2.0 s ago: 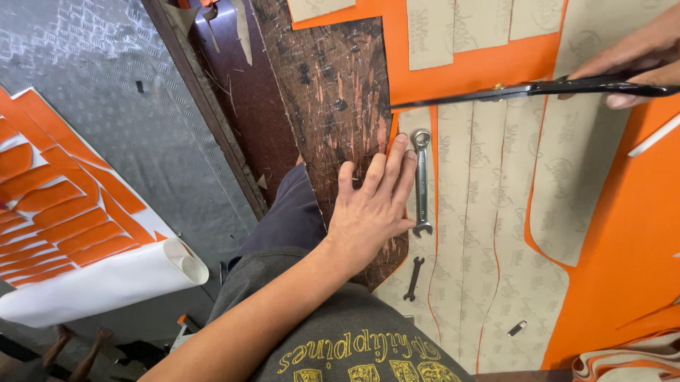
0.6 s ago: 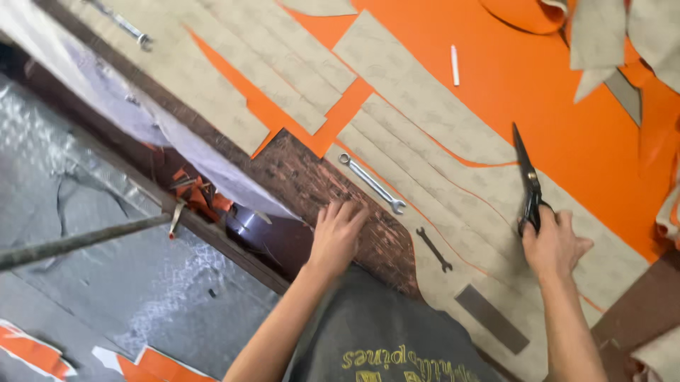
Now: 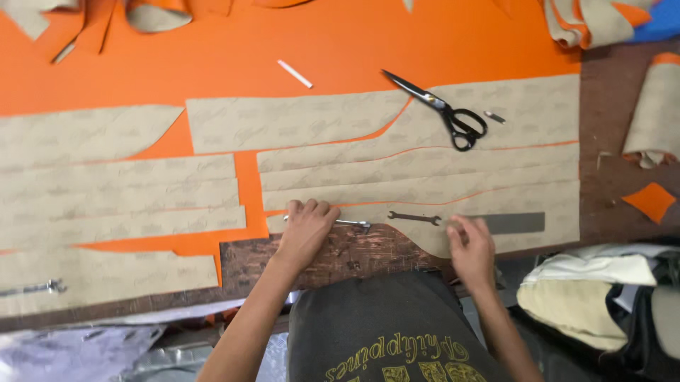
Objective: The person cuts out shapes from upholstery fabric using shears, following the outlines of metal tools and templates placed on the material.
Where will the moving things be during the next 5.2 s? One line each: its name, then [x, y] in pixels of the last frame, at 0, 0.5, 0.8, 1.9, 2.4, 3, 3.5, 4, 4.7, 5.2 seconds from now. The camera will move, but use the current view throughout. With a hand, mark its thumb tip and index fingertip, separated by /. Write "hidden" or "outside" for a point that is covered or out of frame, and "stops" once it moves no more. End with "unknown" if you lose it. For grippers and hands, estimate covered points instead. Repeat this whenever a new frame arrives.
silver combination wrench: [327, 221] [383, 180] [391, 183] [382, 186] [478, 171] [496, 167] stops
small dark open-end wrench: [414, 218] [414, 218] [414, 218] [414, 218] [409, 202] [417, 206] [400, 181] [410, 174] [401, 180] [401, 180]
shiny chrome combination wrench: [27, 290] [27, 290] [27, 290] [27, 290] [27, 290] [27, 290] [27, 290] [27, 290] outside outside
left hand: [326, 224]/[333, 215] [373, 185]/[383, 181] [378, 189]/[387, 182] [382, 204]/[372, 188] [377, 197]/[363, 184] [406, 213]/[411, 200] [391, 181]/[397, 177] [366, 231]/[364, 227] [15, 275]/outside [19, 280]/outside
right hand: [450, 232]/[453, 220] [447, 245]/[449, 235] [472, 232]/[476, 216] [415, 194]/[412, 182] [513, 172]/[510, 163] [467, 188]/[460, 174] [462, 190]/[456, 177] [438, 186]/[430, 177] [291, 223]/[284, 216] [290, 220]/[284, 211]

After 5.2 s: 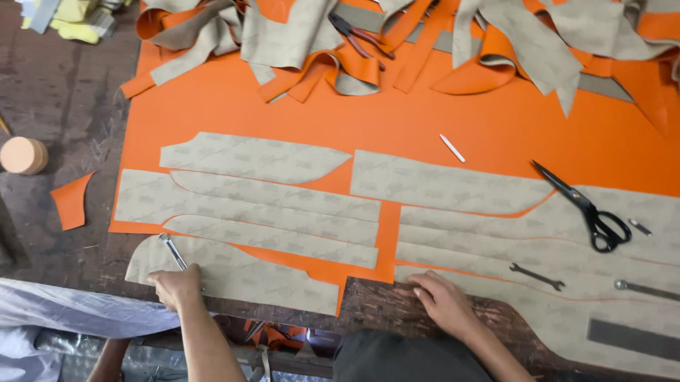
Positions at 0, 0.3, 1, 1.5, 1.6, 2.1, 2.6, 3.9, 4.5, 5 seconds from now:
shiny chrome combination wrench: [178, 260] [171, 259] [465, 274] [481, 274] [488, 279] stops
curved beige fabric template: [568, 324] [568, 324] [568, 324] [568, 324] [568, 324] [558, 334] [585, 360] stops
left hand: [195, 269]/[162, 277] [182, 278]/[177, 272] [444, 273]/[457, 266] [497, 300]/[507, 288] [525, 334]/[542, 319] [576, 347]/[582, 319] [538, 332]/[540, 315] [601, 352]/[616, 327] [612, 351]/[606, 319] [615, 353]/[608, 318]
right hand: [419, 292]/[413, 281] [429, 298]/[426, 287] [490, 351]/[490, 334] [585, 381]/[585, 368] outside/[629, 375] [665, 374]/[678, 378] outside outside outside outside

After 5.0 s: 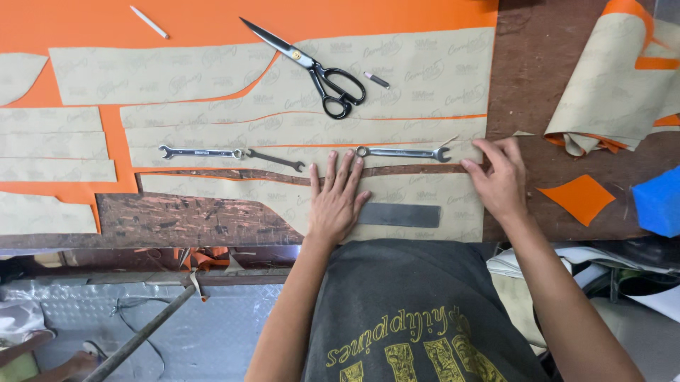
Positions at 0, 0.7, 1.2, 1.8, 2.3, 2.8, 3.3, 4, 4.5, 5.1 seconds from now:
left hand: [369, 193]/[359, 158] [341, 177]/[337, 160] [347, 171]/[343, 154] [311, 180]/[305, 159] [325, 189]/[322, 161] [303, 173]/[291, 151] [330, 178]/[325, 161] [244, 194]/[235, 185] [256, 190]/[242, 174] [253, 176]/[231, 171]
right hand: [466, 163]/[476, 143] [477, 158]/[482, 149] [476, 156]/[482, 147] [410, 169]/[406, 153] [363, 186]/[349, 165] [375, 182]/[365, 164] [476, 171]/[477, 149] [490, 149]/[490, 135] [360, 110]/[351, 85] [353, 111]/[359, 94]

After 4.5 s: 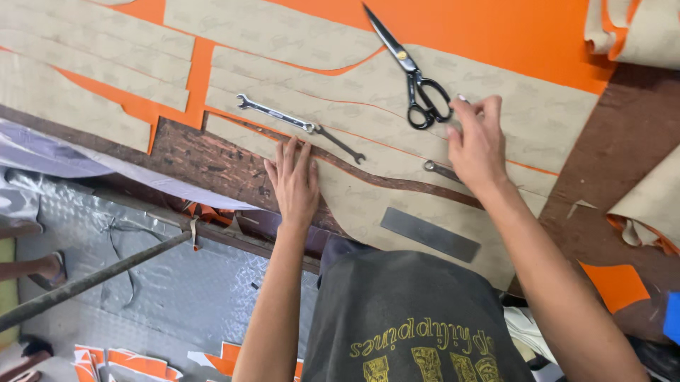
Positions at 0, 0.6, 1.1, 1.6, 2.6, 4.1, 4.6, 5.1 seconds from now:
black-handled shears: [410, 67] [413, 75] [397, 203] [385, 196] [378, 188] [362, 169] [362, 166] [346, 164]
left hand: [312, 164]/[306, 145] [317, 150]/[298, 138] [314, 148]/[296, 132] [315, 151]/[298, 132] [311, 146]/[298, 135] [285, 139]/[268, 126] [272, 130]/[259, 121] [262, 129]/[247, 119]
right hand: [450, 129]/[454, 103] [435, 126]/[445, 113] [449, 233]/[438, 234] [428, 223]/[414, 219] [428, 216]/[409, 209] [413, 189]/[398, 185] [411, 184]/[397, 179] [398, 181]/[385, 180]

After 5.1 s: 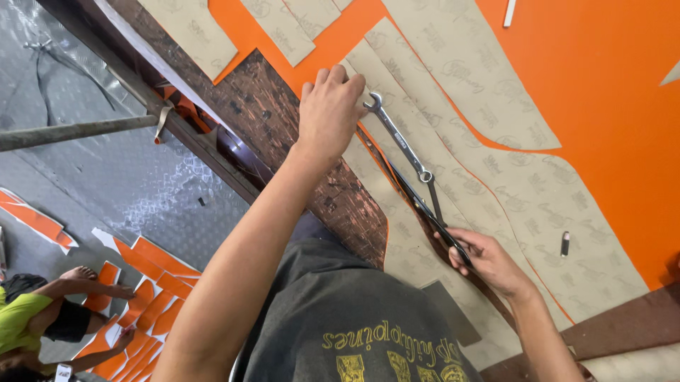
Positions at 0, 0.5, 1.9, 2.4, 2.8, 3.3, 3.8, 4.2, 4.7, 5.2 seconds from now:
black-handled shears: [423, 209] [424, 206] [409, 189] [405, 180] [399, 180] [392, 174] [389, 168] [381, 160] [385, 185] [460, 294]
left hand: [363, 115]/[357, 95] [362, 113]/[351, 93] [347, 98]/[343, 80] [342, 82]/[337, 68] [340, 79]/[335, 60] [335, 79]/[335, 57] [336, 79]/[332, 57] [337, 80]/[333, 56] [341, 71]/[337, 47] [408, 131]/[420, 120]
right hand: [455, 253]/[438, 237] [455, 248]/[436, 234] [438, 231]/[420, 213] [432, 219]/[414, 201] [432, 216]/[411, 196] [416, 207]/[399, 191] [408, 199]/[396, 182] [405, 199]/[389, 183] [410, 224]/[395, 207] [462, 347]/[450, 332]

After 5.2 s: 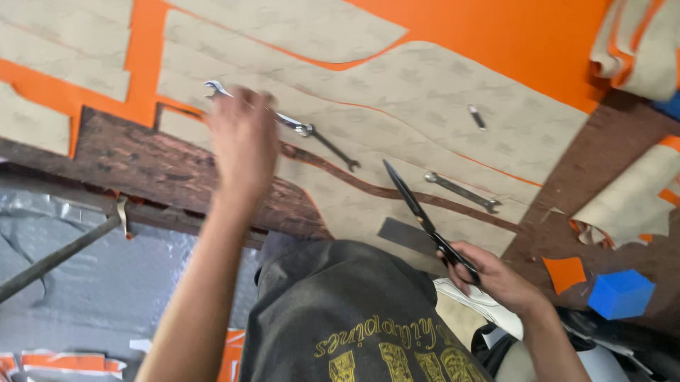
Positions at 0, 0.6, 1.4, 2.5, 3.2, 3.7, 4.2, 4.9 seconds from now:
black-handled shears: [427, 224] [564, 248] [531, 222] [527, 220] [520, 218] [504, 210] [497, 206] [480, 200]
left hand: [267, 120]/[268, 103] [446, 208]/[459, 191] [459, 217]/[476, 193] [453, 209]/[469, 194] [432, 202]/[420, 184] [423, 205]/[412, 184] stops
right hand: [454, 268]/[438, 262] [597, 279]/[578, 271] [595, 252]/[559, 231] [567, 244]/[549, 229] [566, 241]/[544, 224] [557, 234]/[531, 217] [551, 232]/[523, 215] [536, 224]/[507, 210]

